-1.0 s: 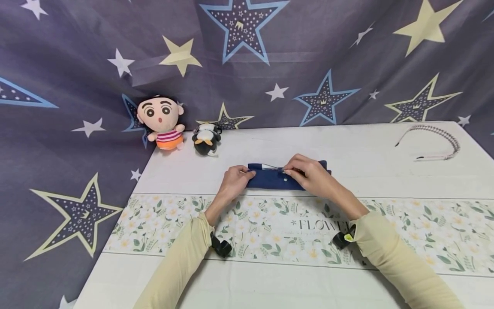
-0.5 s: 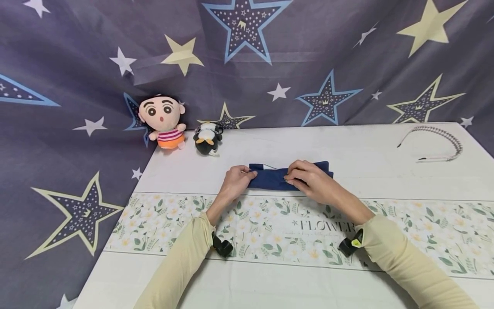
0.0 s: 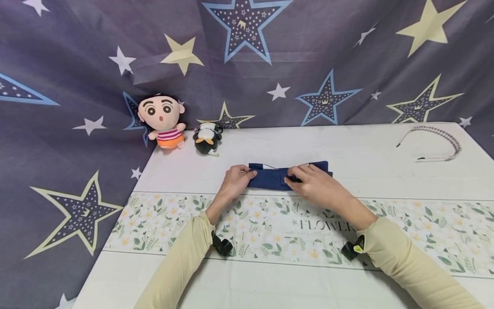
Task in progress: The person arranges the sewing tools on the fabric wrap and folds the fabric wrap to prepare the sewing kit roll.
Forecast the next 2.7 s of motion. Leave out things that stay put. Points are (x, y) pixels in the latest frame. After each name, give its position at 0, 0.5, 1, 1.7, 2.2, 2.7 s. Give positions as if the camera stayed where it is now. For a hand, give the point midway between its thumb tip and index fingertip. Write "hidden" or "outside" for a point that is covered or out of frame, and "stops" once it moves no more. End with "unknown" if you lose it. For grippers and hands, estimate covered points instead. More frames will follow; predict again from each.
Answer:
left hand: (250, 174) (250, 173) (245, 178) (246, 172) (246, 168) (248, 165)
right hand: (285, 182) (284, 183) (322, 176) (323, 175) (322, 172) (325, 170)

